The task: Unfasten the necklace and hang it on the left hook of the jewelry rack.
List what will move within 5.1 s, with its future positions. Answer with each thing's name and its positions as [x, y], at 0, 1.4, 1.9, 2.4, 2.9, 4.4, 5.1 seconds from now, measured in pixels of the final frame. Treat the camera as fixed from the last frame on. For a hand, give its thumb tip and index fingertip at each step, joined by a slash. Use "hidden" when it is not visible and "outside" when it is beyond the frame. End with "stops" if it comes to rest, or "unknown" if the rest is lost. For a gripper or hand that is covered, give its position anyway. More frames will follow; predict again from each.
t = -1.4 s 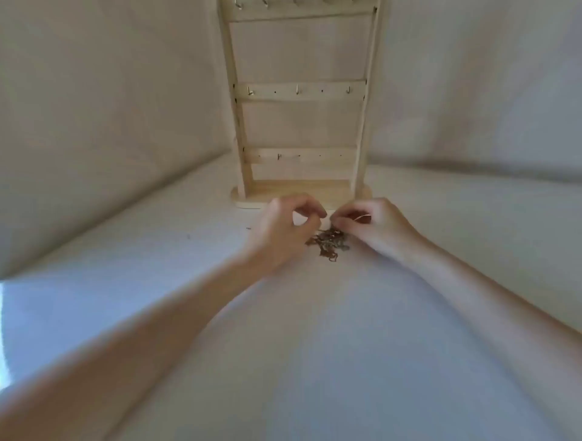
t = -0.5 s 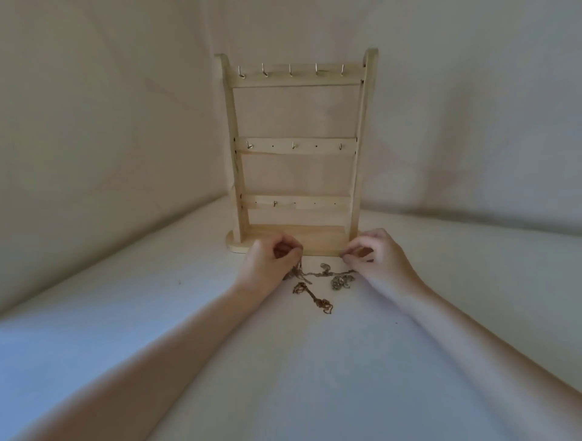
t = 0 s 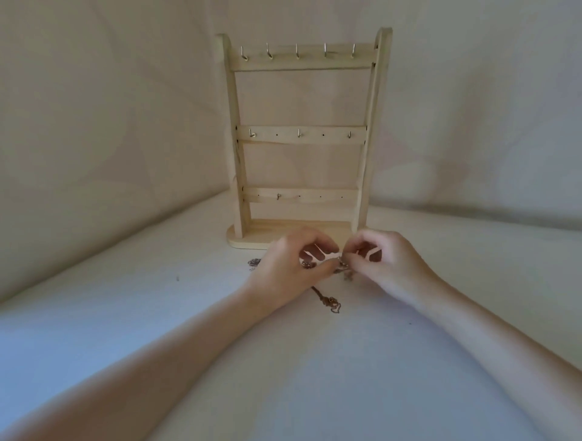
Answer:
thin silver chain necklace: [346, 268] [334, 252] [327, 246] [338, 255] [340, 266] [329, 268] [339, 257]
left hand: [336, 259]/[341, 251] [323, 231]/[327, 239] [311, 224]/[311, 231] [328, 246]/[329, 254] [335, 252]/[335, 253] [323, 243]/[317, 221] [339, 243]/[331, 222]
right hand: [342, 256]/[341, 260] [336, 246]/[338, 249] [330, 251]/[325, 252] [343, 244]/[334, 250] [337, 249]/[336, 257] [334, 259]/[323, 260] [339, 241]/[337, 243]

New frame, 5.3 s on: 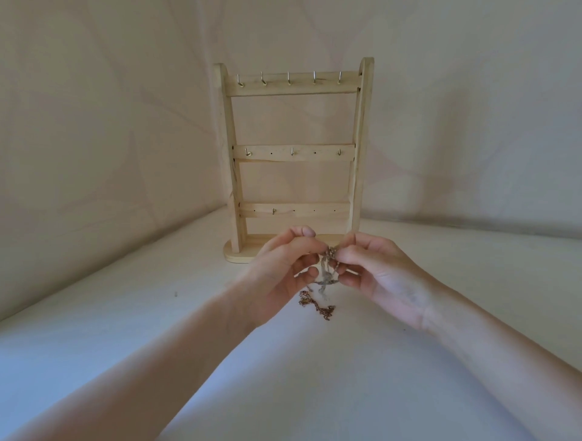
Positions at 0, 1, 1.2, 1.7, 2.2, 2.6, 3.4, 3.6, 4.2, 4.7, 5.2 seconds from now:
thin silver chain necklace: [328, 264] [349, 258] [348, 253] [320, 263] [331, 259] [328, 275] [327, 260] [326, 255] [327, 257] [332, 263] [320, 261]
left hand: [329, 247]/[319, 235] [327, 276]/[331, 277] [331, 257]/[340, 255] [317, 240]/[316, 242] [326, 268]/[325, 253] [324, 264]/[326, 246] [325, 258]/[321, 258] [327, 253]/[320, 252] [324, 247]/[316, 250] [327, 251]/[319, 251] [308, 245]/[307, 243]
right hand: [329, 259]/[339, 259] [353, 238]/[351, 240] [347, 239]/[347, 237] [318, 272]/[317, 273] [340, 248]/[334, 255] [326, 268]/[322, 266] [332, 254]/[330, 260] [331, 257]/[330, 262] [325, 258]/[323, 256] [330, 259]/[327, 265] [327, 257]/[327, 262]

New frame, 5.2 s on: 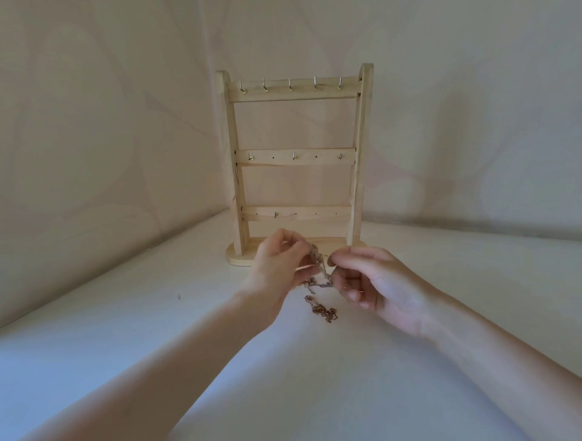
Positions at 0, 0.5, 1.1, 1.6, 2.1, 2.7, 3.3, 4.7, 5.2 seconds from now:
thin silver chain necklace: [321, 264] [311, 261] [319, 250] [344, 281] [314, 258] [316, 277] [339, 268] [329, 286] [325, 288]
left hand: [310, 248]/[308, 245] [306, 220]/[318, 256] [298, 241]/[307, 258] [299, 223]/[319, 263] [298, 213]/[310, 206] [312, 240]/[319, 240] [339, 278]/[335, 265] [325, 279]/[333, 267] [327, 274]/[327, 271]
right hand: [329, 260]/[329, 265] [323, 264]/[321, 261] [349, 239]/[356, 247] [347, 242]/[338, 207] [323, 275]/[318, 268] [318, 292]/[323, 296] [342, 255]/[344, 257] [324, 285]/[328, 279] [326, 277]/[332, 262]

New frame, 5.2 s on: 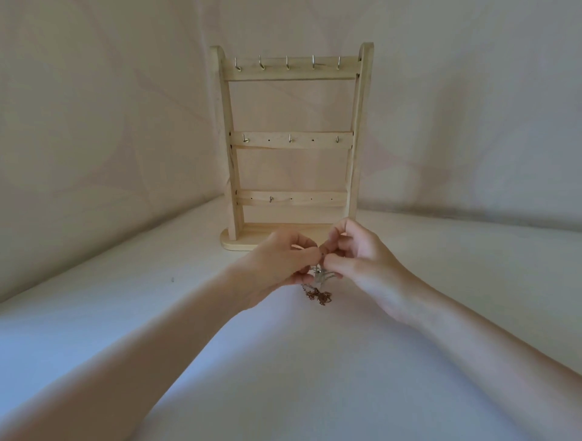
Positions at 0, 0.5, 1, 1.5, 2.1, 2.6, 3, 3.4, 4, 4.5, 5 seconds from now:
thin silver chain necklace: [319, 271] [323, 268] [326, 256] [318, 251] [319, 233] [321, 242] [311, 246] [321, 256] [300, 252] [310, 243] [311, 256]
left hand: [322, 258]/[322, 254] [320, 253]/[327, 240] [326, 248]/[326, 238] [314, 231]/[315, 230] [301, 228]/[299, 223] [315, 237]/[317, 238] [305, 216]/[309, 230] [321, 245]/[318, 249] [283, 224]/[279, 226] [294, 203]/[289, 205] [317, 225]/[318, 225]
right hand: [320, 261]/[327, 245] [325, 260]/[322, 248] [321, 250]/[321, 248] [319, 255]/[316, 262] [326, 231]/[331, 231] [329, 238]/[329, 236] [345, 238]/[341, 235] [330, 224]/[325, 245] [320, 245]/[333, 269] [324, 245]/[324, 253] [313, 244]/[309, 244]

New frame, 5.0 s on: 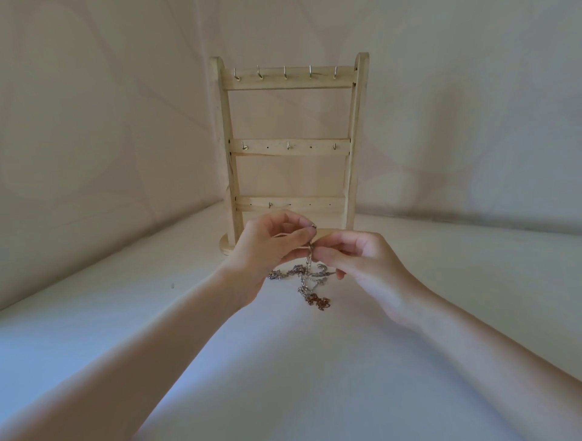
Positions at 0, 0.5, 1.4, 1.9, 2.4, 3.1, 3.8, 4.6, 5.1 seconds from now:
thin silver chain necklace: [309, 262] [322, 268] [322, 276] [326, 277] [319, 265] [306, 258] [296, 242] [260, 155] [246, 142]
left hand: [315, 231]/[315, 231] [320, 242]/[327, 248] [318, 255]/[322, 267] [325, 259]/[327, 266] [313, 243]/[318, 253] [292, 230]/[291, 235] [292, 199]/[302, 204] [214, 98]/[231, 104] [226, 135]/[239, 141]
right hand: [311, 251]/[307, 250] [320, 247]/[325, 250] [322, 265]/[321, 266] [325, 262]/[329, 262] [318, 240]/[318, 249] [329, 253]/[332, 256] [309, 205]/[304, 210] [233, 48]/[229, 52] [246, 62]/[230, 49]

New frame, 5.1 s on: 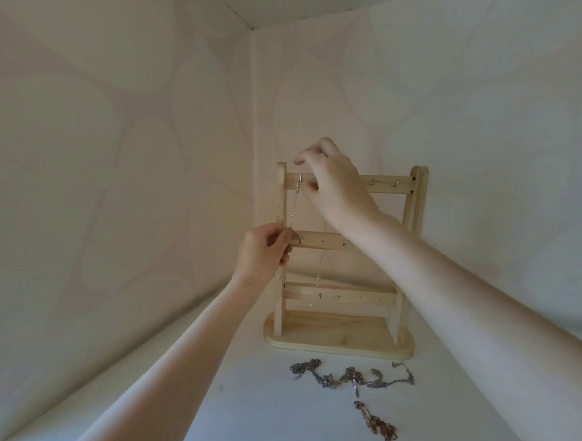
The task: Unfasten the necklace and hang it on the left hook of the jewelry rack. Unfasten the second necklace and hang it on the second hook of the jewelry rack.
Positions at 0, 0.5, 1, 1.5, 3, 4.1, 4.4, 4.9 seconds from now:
gold chain necklace: [376, 422] [376, 422] [376, 422] [376, 422] [375, 376] [359, 328] [356, 329] [380, 387]
left hand: [285, 230]/[297, 238] [285, 254]/[295, 261] [304, 295]/[309, 294] [371, 378]/[377, 376] [377, 366]/[374, 370] [324, 301]/[325, 311] [315, 306]/[316, 314] [381, 387]/[385, 384]
right hand: [314, 173]/[299, 160] [316, 243]/[308, 243] [330, 304]/[324, 309] [381, 375]/[379, 384] [391, 371]/[387, 360] [402, 363]/[392, 365] [399, 359]/[392, 364] [386, 362]/[380, 366]

